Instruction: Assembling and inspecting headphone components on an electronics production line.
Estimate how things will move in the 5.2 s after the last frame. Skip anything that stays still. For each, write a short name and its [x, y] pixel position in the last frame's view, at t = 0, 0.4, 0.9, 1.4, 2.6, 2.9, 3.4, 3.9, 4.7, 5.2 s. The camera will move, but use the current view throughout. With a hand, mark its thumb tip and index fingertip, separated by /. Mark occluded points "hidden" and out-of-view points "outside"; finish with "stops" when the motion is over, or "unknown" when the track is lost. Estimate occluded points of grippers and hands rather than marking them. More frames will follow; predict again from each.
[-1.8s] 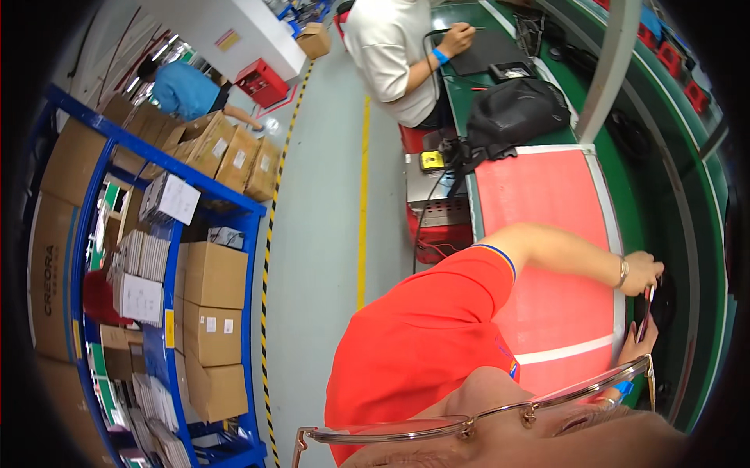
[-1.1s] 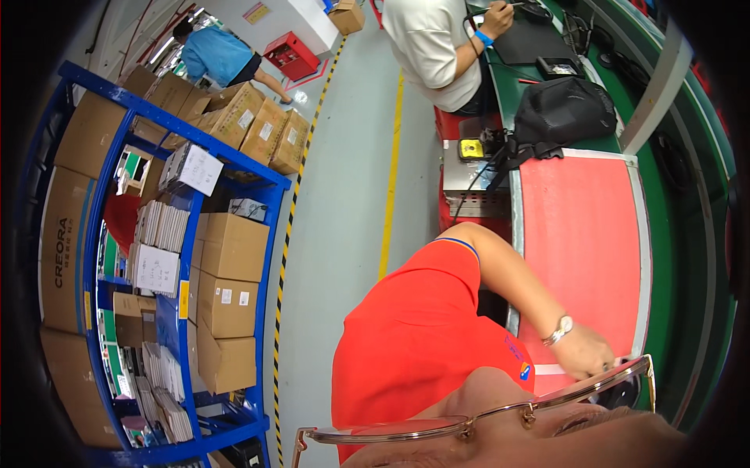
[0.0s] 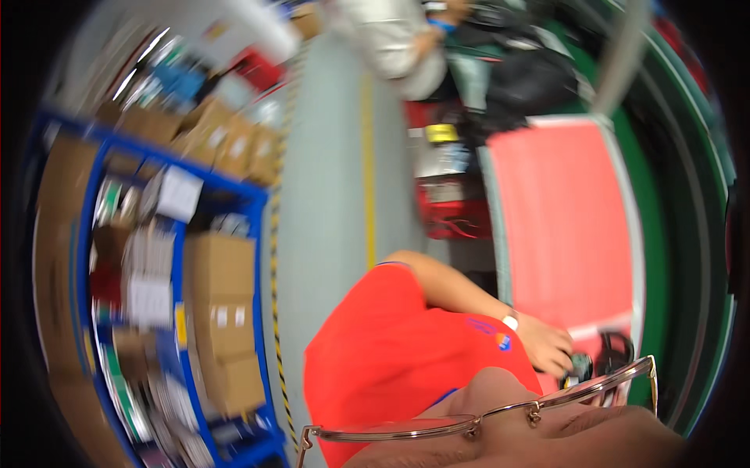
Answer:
maroon and white toothbrush: hidden [577, 399] [552, 401] [558, 397] [618, 337] [665, 367] [663, 352] [650, 378] outside outside
black headphones with open earcup: [602, 360] [588, 364] [583, 368] [583, 367] [585, 352] [624, 353] [663, 307] [667, 343] [661, 352] [660, 362]
left hand: [547, 371]/[558, 369] [520, 376]/[533, 376] [516, 379]/[529, 382] [516, 379]/[529, 380] [520, 346]/[527, 355] [568, 324]/[583, 335] [658, 272]/[666, 259] [661, 307]/[678, 287] [661, 299]/[668, 286] [656, 306]/[665, 293]
right hand: [599, 393]/[620, 389] [573, 412]/[589, 399] [543, 425]/[558, 412] [546, 426]/[561, 406] [600, 356]/[611, 351] [637, 367]/[648, 365] [651, 343]/[656, 349] [650, 365]/[654, 376] outside outside

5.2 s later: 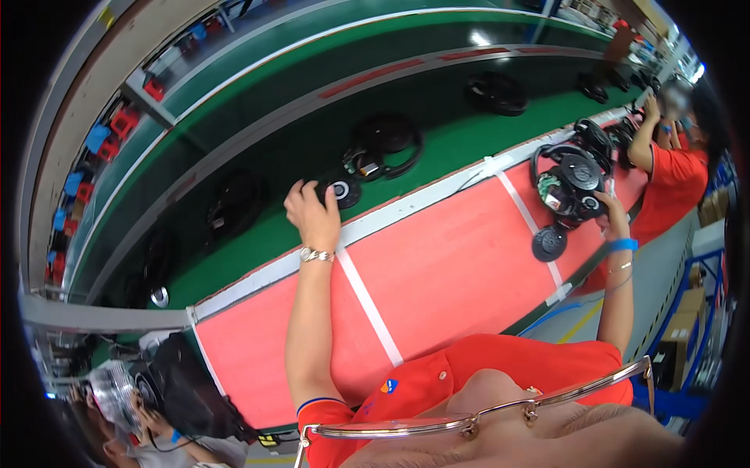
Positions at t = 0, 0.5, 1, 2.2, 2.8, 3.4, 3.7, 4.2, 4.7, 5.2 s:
maroon and white toothbrush: [611, 187] [454, 160] [359, 181] [553, 205] [501, 221] [485, 246] [484, 249] [482, 246] [478, 257] [472, 255]
black headphones with open earcup: [382, 147] [403, 136] [422, 126] stops
black headphones with open earcup: [570, 183] [394, 170] [311, 190] [483, 234] [452, 253] [433, 240] [427, 235] stops
black headphones with open earcup: [234, 205] [234, 205] [231, 198] [396, 174] stops
left hand: [329, 192]/[313, 185] [339, 194]/[328, 176] [259, 215]/[243, 214] [411, 285]/[465, 293] [385, 304]/[384, 294] [415, 300]/[405, 296] [391, 292]/[379, 286] [388, 291]/[383, 285] [382, 299]/[377, 292] [402, 303]/[391, 292]
right hand: [595, 189]/[595, 194] [443, 169]/[444, 175] [338, 187]/[352, 193] [540, 235]/[514, 226] [492, 242]/[479, 249] [496, 264]/[492, 249] [493, 266]/[489, 251] [492, 264]/[488, 248] [491, 274]/[488, 258] [487, 271]/[482, 257]

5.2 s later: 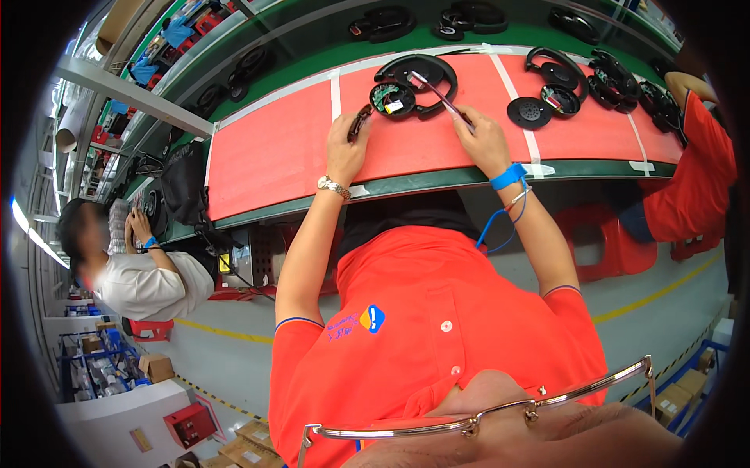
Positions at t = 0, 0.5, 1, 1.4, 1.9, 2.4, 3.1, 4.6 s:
maroon and white toothbrush: [443, 99] [442, 109] [442, 107] [468, 99] [433, 143] [438, 138] [464, 92] [411, 35]
black headphones with open earcup: [412, 88] [403, 82] [388, 62] [371, 66] [383, 64] [381, 64] [387, 70] [355, 5]
left hand: [369, 124]/[364, 114] [382, 145]/[393, 129] [382, 149]/[392, 134] [388, 165]/[396, 154] [403, 178]/[410, 166] [402, 178]/[409, 167] [400, 177]/[409, 164] [317, 69]/[313, 51]
right hand: [456, 118]/[457, 110] [453, 125]/[453, 108] [445, 121]/[452, 115] [474, 117]/[471, 105] [467, 161]/[438, 139] [465, 167]/[437, 143] [468, 112]/[473, 99] [395, 35]/[398, 34]

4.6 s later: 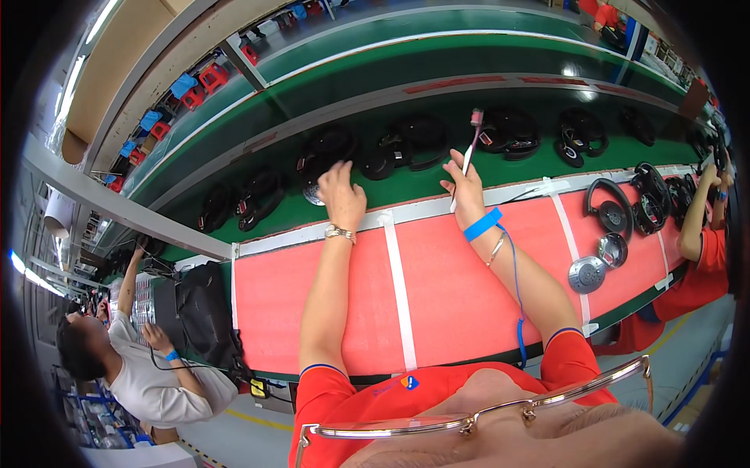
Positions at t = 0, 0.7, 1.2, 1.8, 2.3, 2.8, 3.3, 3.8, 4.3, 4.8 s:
maroon and white toothbrush: [466, 159] [600, 227] [644, 279] [653, 325] [481, 300] [490, 295] [492, 313] [488, 296] [492, 303] [491, 305]
black headphones with open earcup: [327, 152] [337, 147] [366, 152] [471, 277] stops
left hand: [351, 186]/[345, 163] [325, 176]/[320, 171] [360, 178]/[349, 176] [460, 335]/[466, 323] [461, 343]/[475, 320] [463, 348]/[474, 326] stops
right hand: [451, 160]/[449, 153] [584, 285]/[545, 324] [615, 337]/[568, 360] [612, 374]/[570, 384] [512, 318]/[497, 297] [526, 317]/[506, 298] [530, 322]/[510, 309] [518, 318]/[502, 301] [522, 327]/[501, 309] [521, 328]/[505, 309]

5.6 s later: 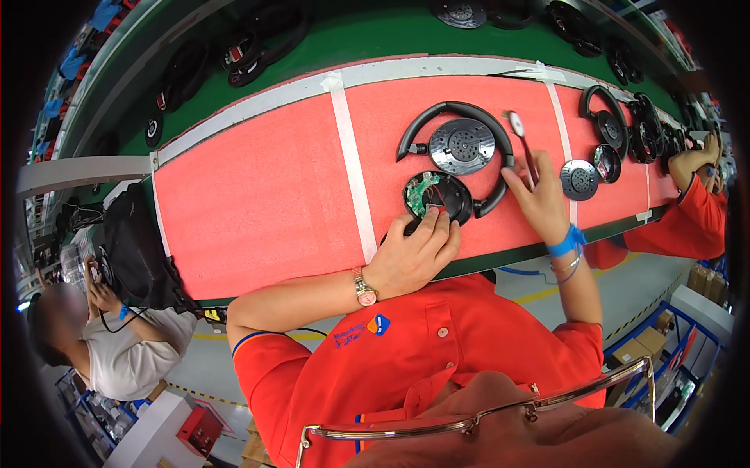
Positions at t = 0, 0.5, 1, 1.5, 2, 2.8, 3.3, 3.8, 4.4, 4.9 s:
maroon and white toothbrush: [526, 152] [500, 113] [552, 137] hidden hidden hidden hidden [499, 64] [549, 114] [560, 157]
black headphones with open earcup: [455, 161] [456, 153] [489, 136] hidden hidden hidden hidden hidden hidden hidden
black headphones with open earcup: [264, 41] [264, 41] [264, 41] [264, 41] [264, 41] [264, 41] [264, 41] [356, 0] [502, 113] [503, 194]
left hand: [439, 248]/[452, 225] [459, 215]/[466, 175] [541, 219]/[563, 157] [521, 252]/[545, 248] [512, 235]/[527, 235] [508, 221]/[521, 221] [460, 132]/[461, 100] [367, 40]/[359, 24] [401, 140]/[402, 106] [376, 198]/[374, 185]
right hand: [507, 173]/[521, 163] [499, 155]/[501, 150] [531, 166]/[524, 193] unknown

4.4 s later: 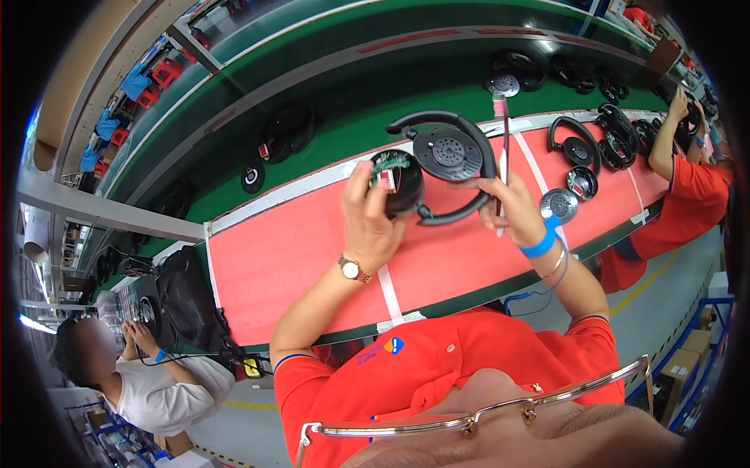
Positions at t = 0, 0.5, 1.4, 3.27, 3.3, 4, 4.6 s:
maroon and white toothbrush: [505, 158] [531, 190] [461, 274] [497, 113] [495, 109] [507, 91] [469, 108]
black headphones with open earcup: [434, 167] [463, 221] [449, 224] [441, 132] [440, 124] [446, 84] [453, 84]
black headphones with open earcup: [285, 131] [285, 131] [285, 131] [285, 131] [285, 131] [285, 131] [357, 103]
left hand: [402, 206]/[394, 180] [390, 253]/[387, 244] [445, 304]/[453, 292] [403, 194]/[416, 169] [399, 177]/[410, 154] [426, 114]/[405, 86] [370, 128]/[337, 97]
right hand: [485, 180]/[472, 177] [517, 223]/[507, 219] [500, 280]/[473, 263] [489, 154]/[483, 133] [483, 149]/[478, 129] [494, 84]/[496, 82] [457, 116]/[454, 109]

